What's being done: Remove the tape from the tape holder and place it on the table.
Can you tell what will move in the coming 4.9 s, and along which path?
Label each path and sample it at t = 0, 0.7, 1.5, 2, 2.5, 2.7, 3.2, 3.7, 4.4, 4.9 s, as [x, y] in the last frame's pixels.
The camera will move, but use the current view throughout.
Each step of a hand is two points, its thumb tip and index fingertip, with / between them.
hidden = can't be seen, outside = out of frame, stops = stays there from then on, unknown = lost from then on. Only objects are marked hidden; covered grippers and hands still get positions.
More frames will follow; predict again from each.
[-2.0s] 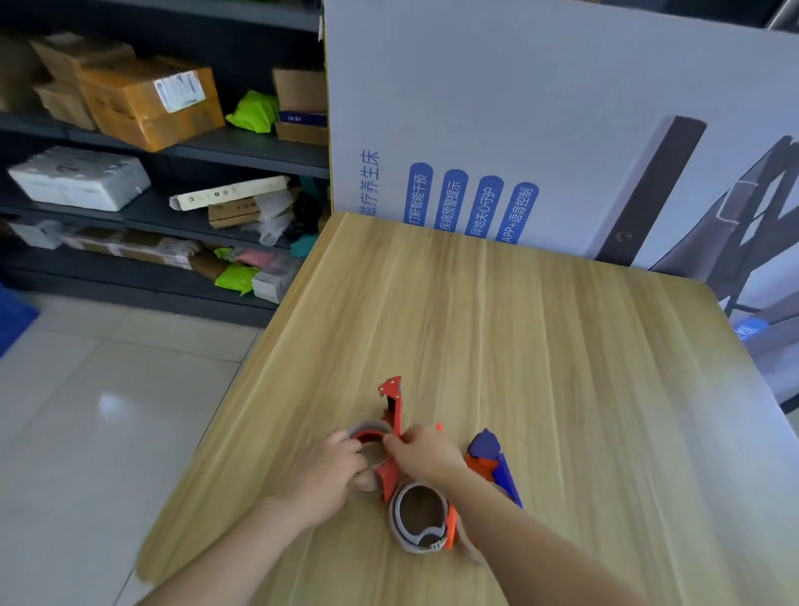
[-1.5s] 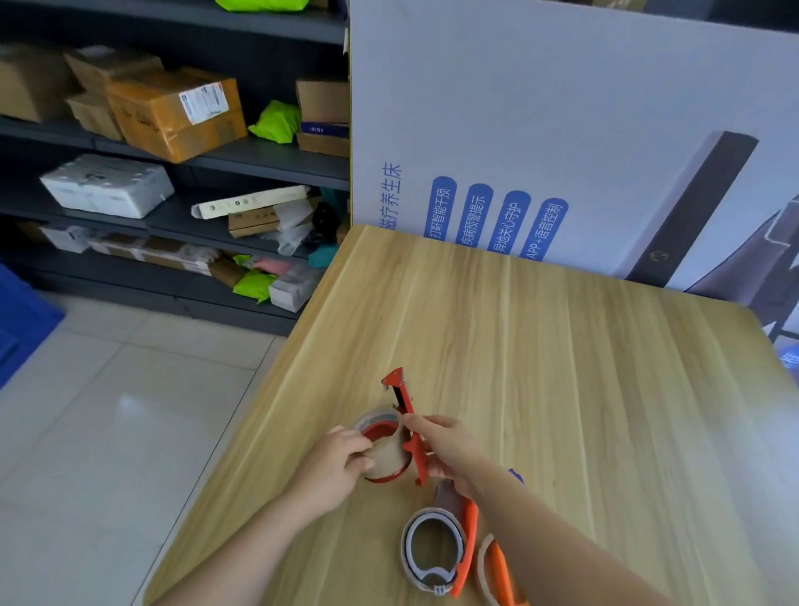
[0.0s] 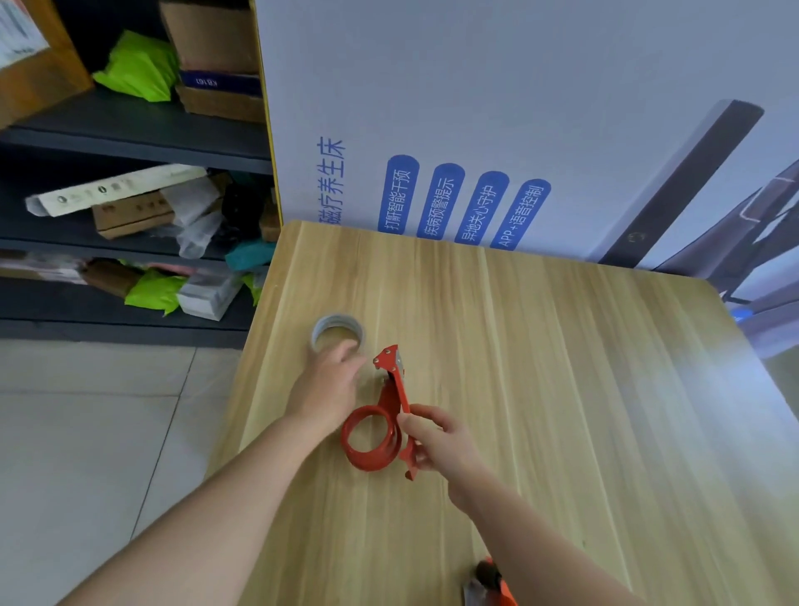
red tape dispenser: [385, 419] outside hidden hidden hidden hidden hidden hidden hidden hidden
orange and gray tape dispenser: [487, 587] [487, 587] outside [475, 583] [524, 487] [553, 481] [572, 483] [606, 446] [585, 430] [570, 410]
white tape roll: outside outside outside outside [550, 548] [596, 545] [627, 539] [628, 497] [564, 455] [593, 457]
left hand: [354, 371]/[367, 350] [337, 561]/[350, 565] outside outside [538, 524]/[549, 545] [632, 549]/[648, 578] [695, 588]/[699, 590] [699, 529]/[642, 494] [588, 455]/[596, 462] [611, 479]/[636, 499]
right hand: [398, 419]/[401, 413] outside/[395, 556] outside outside [622, 601]/[567, 568] [673, 575]/[602, 544] [705, 590]/[622, 525] [745, 561]/[666, 500] [648, 434]/[671, 497] [681, 395]/[631, 406]

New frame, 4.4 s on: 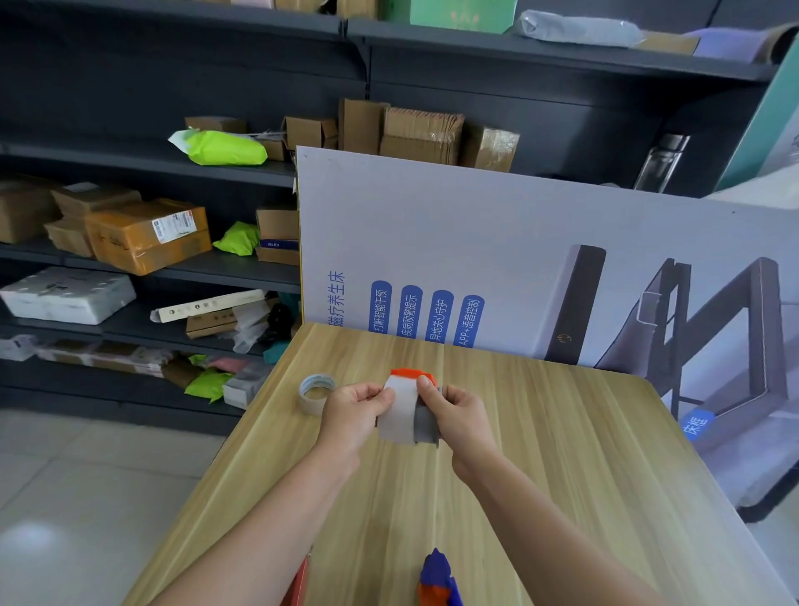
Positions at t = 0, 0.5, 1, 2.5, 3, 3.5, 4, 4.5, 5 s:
orange and gray tape dispenser: [418, 402] [424, 402] [412, 408] [400, 441] [385, 488] outside outside stops
blue and orange tape dispenser: [437, 582] [437, 582] [437, 582] [437, 582] [437, 582] [437, 582] [437, 582] outside [484, 535]
tan tape roll with red core: outside outside outside outside outside outside outside outside [478, 566]
left hand: [391, 391]/[395, 395] [395, 397]/[400, 401] [379, 414]/[383, 419] [390, 416]/[388, 428] [369, 487]/[379, 483] [339, 605]/outside outside/[412, 602] outside [463, 526]/[467, 532]
right hand: [416, 377]/[424, 407] [449, 369]/[439, 386] [427, 391]/[436, 415] [433, 439]/[430, 452] [392, 482]/[402, 494] outside [455, 603]/[459, 582] outside [503, 529]/[490, 557]

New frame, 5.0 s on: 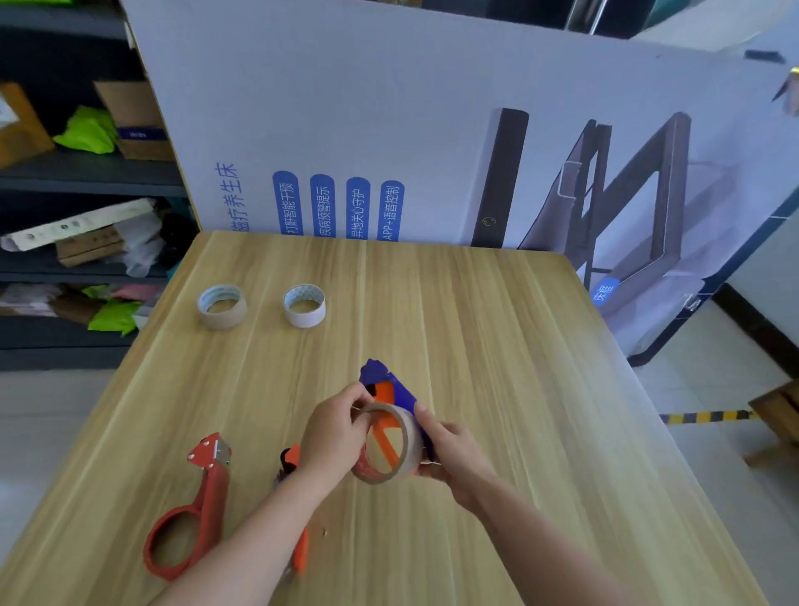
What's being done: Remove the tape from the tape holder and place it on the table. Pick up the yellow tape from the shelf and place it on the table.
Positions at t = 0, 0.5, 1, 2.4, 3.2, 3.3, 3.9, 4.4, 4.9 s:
blue and orange tape dispenser: [393, 415] [440, 350] [423, 329] [419, 483] [412, 528] [412, 528] hidden hidden hidden
tan tape roll with red core: [386, 442] [415, 370] [374, 320] [368, 308] [368, 308] [368, 308] [368, 308] [368, 308] hidden
left hand: [373, 410]/[375, 415] [424, 361]/[419, 381] [376, 317]/[373, 319] [397, 486]/[399, 505] [346, 507]/[335, 518] [313, 507]/[301, 510] outside unknown
right hand: [410, 407]/[401, 432] [437, 352]/[442, 366] [421, 328]/[429, 337] [432, 489]/[431, 482] [435, 487]/[424, 481] [416, 479]/[407, 473] [48, 558]/[43, 493] outside outside

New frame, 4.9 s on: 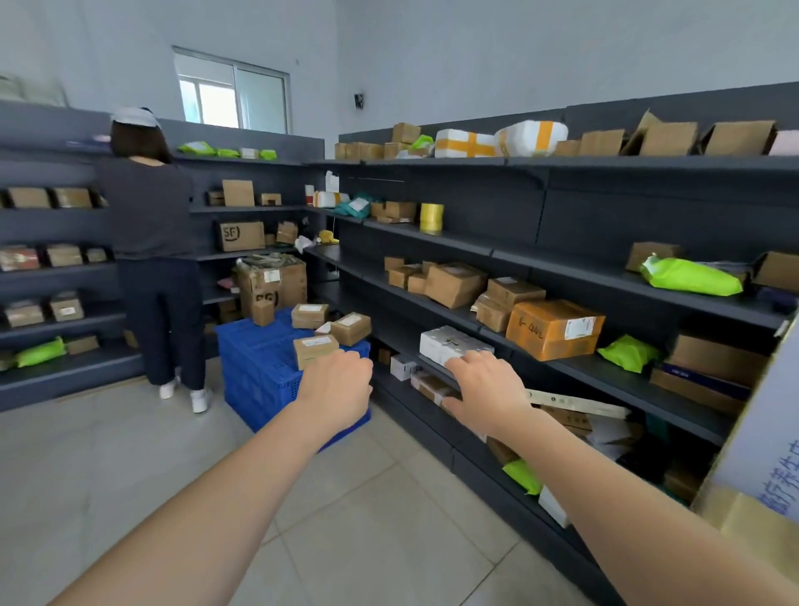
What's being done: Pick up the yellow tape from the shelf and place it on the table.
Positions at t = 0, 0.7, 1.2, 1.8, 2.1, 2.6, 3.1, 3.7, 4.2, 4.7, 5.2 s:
left hand: [372, 376]/[364, 368] [337, 280]/[333, 277] [352, 254]/[349, 252] [380, 232]/[378, 230] [388, 224]/[386, 223] [404, 216]/[404, 214] [422, 202]/[418, 205] [428, 203]/[429, 214] stops
right hand: [439, 394]/[447, 369] [388, 291]/[394, 274] [384, 260]/[391, 249] [407, 236]/[412, 228] [411, 228]/[417, 220] [426, 222]/[434, 217] [435, 201]/[447, 204] [439, 204]/[437, 214] [438, 210]/[439, 214] [441, 211]/[437, 213] [438, 210]/[443, 214]

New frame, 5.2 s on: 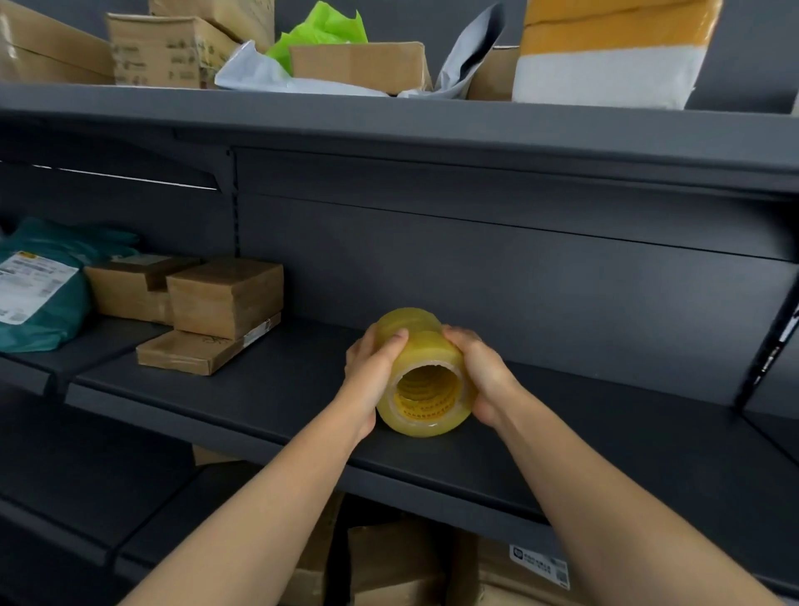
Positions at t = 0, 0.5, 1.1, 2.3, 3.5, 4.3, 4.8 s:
yellow tape roll: [409, 326] [437, 329] [461, 330] hidden hidden hidden hidden
stack of yellow tape rolls: [424, 386] [447, 392] [474, 398] hidden hidden hidden hidden
left hand: [404, 325]/[380, 316] [416, 329]/[418, 312] [434, 342]/[427, 318] unknown
right hand: [440, 327]/[440, 330] [470, 334]/[466, 329] [492, 339]/[492, 330] unknown

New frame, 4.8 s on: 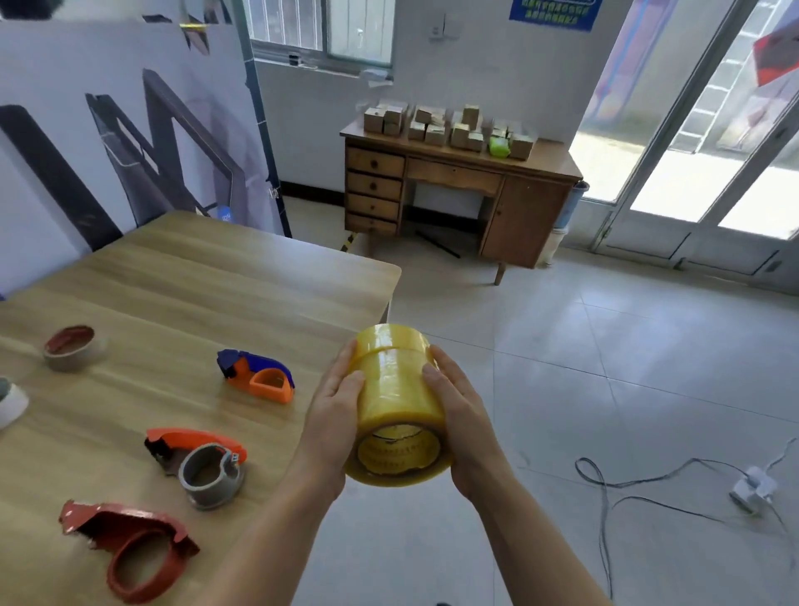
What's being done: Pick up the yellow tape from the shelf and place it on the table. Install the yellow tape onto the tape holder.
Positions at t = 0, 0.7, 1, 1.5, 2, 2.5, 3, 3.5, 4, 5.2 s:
yellow tape roll: [391, 341] [393, 265] [362, 250] [344, 264] [329, 260] [318, 250] [303, 198] [297, 189] [270, 217] [208, 214]
stack of yellow tape rolls: [397, 425] [422, 299] [391, 272] [363, 263] [342, 253] [327, 247] stops
left hand: [357, 363]/[351, 328] [378, 280]/[367, 268] [353, 263]/[342, 258] [322, 258]/[318, 263] [299, 248]/[311, 260] [305, 246]/[292, 252] [286, 179]/[303, 190] [284, 161]/[298, 200] [295, 203]/[277, 199] [214, 173]/[198, 177]
right hand: [423, 363]/[426, 340] [414, 263]/[407, 263] [378, 243]/[375, 248] [339, 239]/[339, 253] [313, 226]/[321, 261] [314, 239]/[308, 241] [294, 200]/[285, 193] [290, 192]/[260, 177] [248, 228]/[232, 213] [171, 203]/[143, 186]

